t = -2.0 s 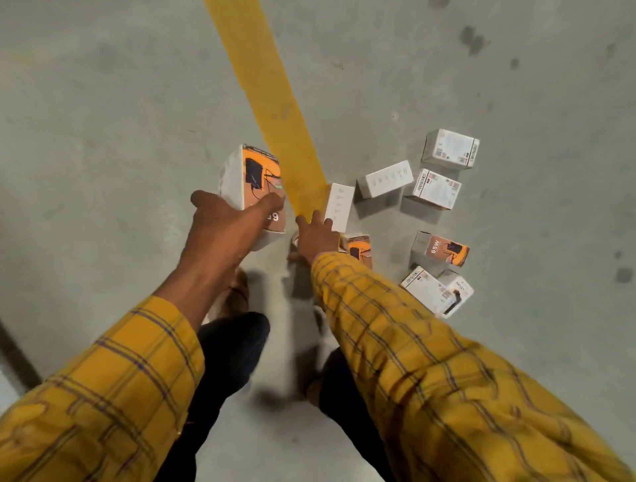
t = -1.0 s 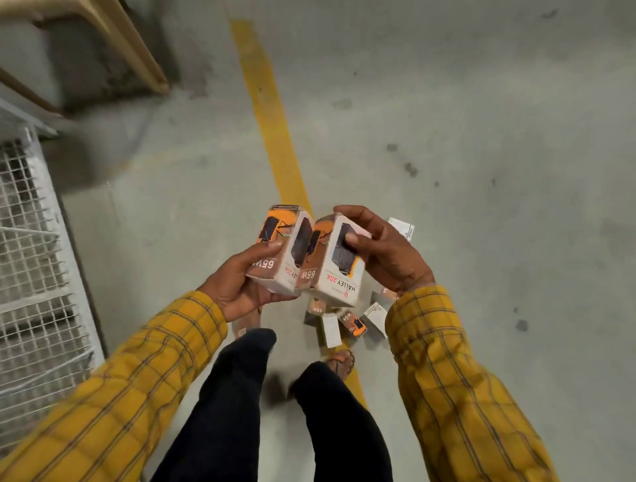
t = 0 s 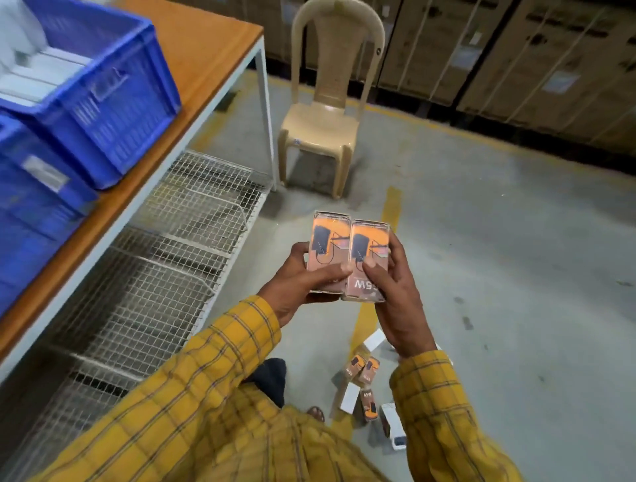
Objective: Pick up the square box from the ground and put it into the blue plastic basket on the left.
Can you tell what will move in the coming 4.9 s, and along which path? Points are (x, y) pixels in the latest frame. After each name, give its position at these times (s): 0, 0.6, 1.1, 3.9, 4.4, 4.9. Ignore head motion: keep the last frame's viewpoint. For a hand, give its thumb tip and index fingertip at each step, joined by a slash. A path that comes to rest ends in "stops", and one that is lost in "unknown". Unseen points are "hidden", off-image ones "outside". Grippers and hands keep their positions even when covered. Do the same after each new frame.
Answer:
white and orange 65W box: (329, 250) outside outside outside outside hidden
white and orange 65W box: (368, 259) outside outside outside outside hidden
left hand: (350, 269)/(330, 249) (39, 146)/(40, 126) outside outside outside (241, 231)/(228, 207)
right hand: (363, 263)/(378, 233) (8, 84)/(75, 73) outside unknown

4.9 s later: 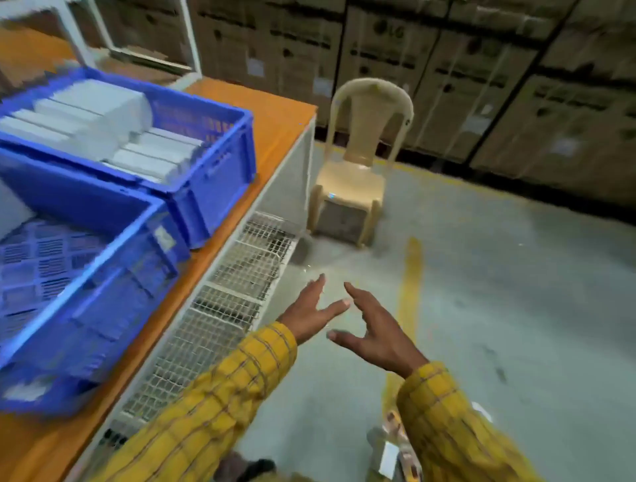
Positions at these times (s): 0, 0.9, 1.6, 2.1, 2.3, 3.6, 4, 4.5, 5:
white and orange 65W box: hidden (411, 433) (411, 433) (412, 431) (426, 421) (422, 377) (445, 365) (490, 300) (501, 305)
white and orange 65W box: hidden (395, 427) (395, 427) (395, 427) (395, 427) (435, 405) (460, 380) (512, 318) (532, 313)
left hand: (352, 300)/(326, 273) (468, 405)/(453, 397) (425, 396)/(421, 396) (425, 399)/(420, 390) (431, 405)/(427, 399) (440, 383)/(424, 373) (458, 372)/(452, 362) (505, 318)/(488, 283) (523, 331)/(490, 280)
right hand: (326, 332)/(343, 285) (483, 453)/(497, 461) (419, 422)/(426, 425) (415, 417)/(420, 422) (437, 416)/(436, 417) (444, 409)/(432, 404) (473, 387)/(471, 379) (522, 318)/(517, 309) (549, 321)/(552, 307)

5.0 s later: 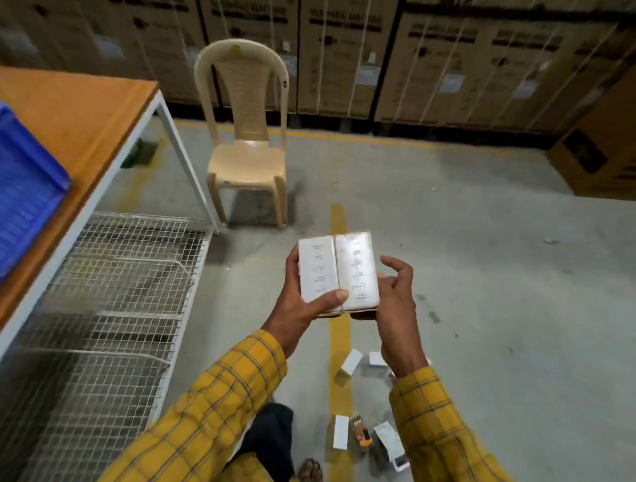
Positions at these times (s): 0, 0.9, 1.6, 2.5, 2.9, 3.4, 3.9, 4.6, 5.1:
white and orange 65W box: (319, 273) outside outside outside outside outside outside outside hidden
white and orange 65W box: (357, 271) outside outside outside outside outside outside outside hidden
left hand: (347, 295)/(315, 246) outside outside outside outside outside outside outside (201, 343)/(190, 326)
right hand: (379, 273)/(379, 258) outside outside outside outside outside outside outside (240, 376)/(267, 331)

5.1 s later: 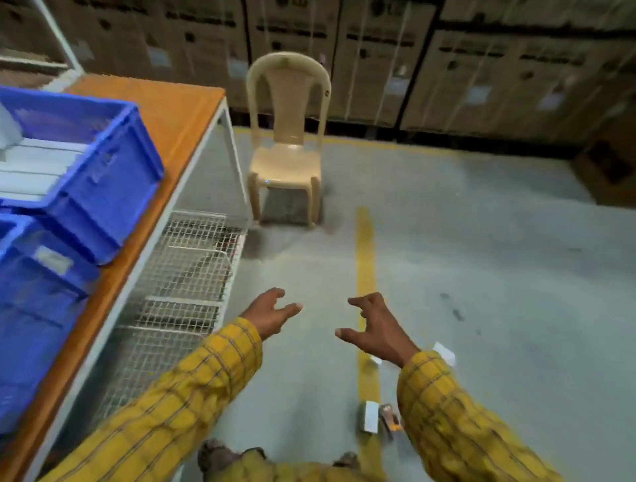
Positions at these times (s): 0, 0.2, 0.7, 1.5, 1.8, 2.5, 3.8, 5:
white and orange 65W box: hidden hidden (436, 408) (436, 408) (433, 404) (421, 372) (424, 321) (358, 264)
white and orange 65W box: hidden (434, 372) (434, 372) (434, 372) (434, 372) (434, 372) (447, 331) (406, 266)
left hand: (303, 305)/(284, 294) (374, 355)/(357, 342) (428, 364)/(414, 354) (424, 366)/(423, 361) (423, 375)/(421, 370) (430, 367)/(421, 352) (443, 319)/(432, 311) (393, 290)/(349, 224)
right hand: (336, 333)/(351, 301) (412, 400)/(426, 376) (463, 419)/(475, 417) (430, 401)/(440, 394) (432, 408)/(439, 402) (432, 371)/(424, 363) (461, 331)/(453, 325) (423, 257)/(402, 251)

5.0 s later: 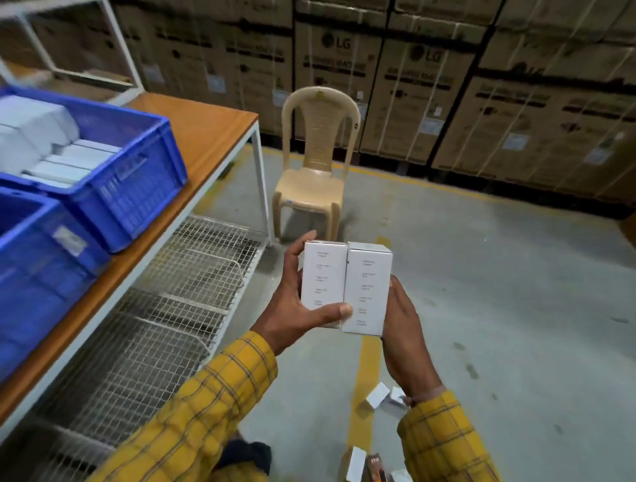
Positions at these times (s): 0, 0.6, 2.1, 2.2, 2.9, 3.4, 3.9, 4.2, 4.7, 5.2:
white and orange 65W box: (324, 281) outside outside outside outside outside outside hidden hidden hidden
white and orange 65W box: (367, 289) (37, 184) hidden outside outside outside outside hidden hidden hidden
left hand: (345, 310)/(314, 240) outside outside outside outside outside outside (219, 298)/(217, 263) (407, 405)/(404, 376) (406, 404)/(406, 395)
right hand: (383, 282)/(364, 274) (33, 161)/(32, 176) unknown

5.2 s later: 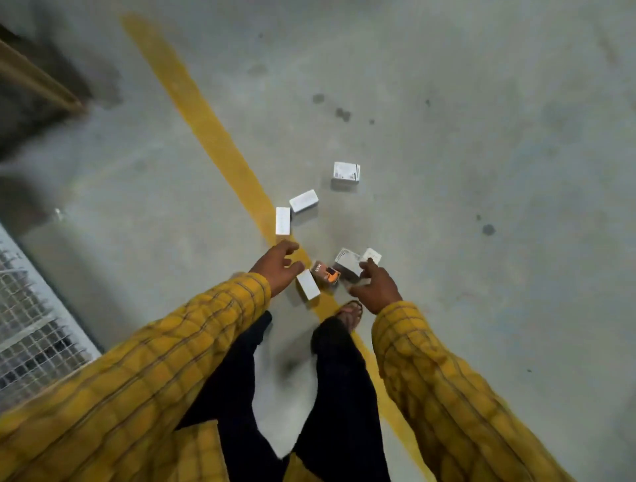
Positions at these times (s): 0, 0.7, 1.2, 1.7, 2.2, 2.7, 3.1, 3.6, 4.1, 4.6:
white and orange 65W box: (325, 273) (318, 270) (321, 255) (309, 252) (318, 243) (293, 204) (221, 191) hidden hidden hidden
white and orange 65W box: (349, 263) (349, 263) (349, 263) (347, 260) (342, 235) (337, 199) (329, 200) hidden hidden hidden
left hand: (303, 265)/(298, 249) (309, 264)/(304, 253) (330, 259)/(313, 241) (320, 252)/(303, 237) (328, 240)/(311, 221) (318, 209)/(288, 179) (290, 249)/(182, 111) unknown
right hand: (347, 290)/(359, 269) (319, 280)/(322, 265) (330, 254)/(322, 247) (343, 268)/(350, 250) (343, 241)/(351, 221) (332, 217)/(348, 171) (308, 269)/(361, 98) unknown

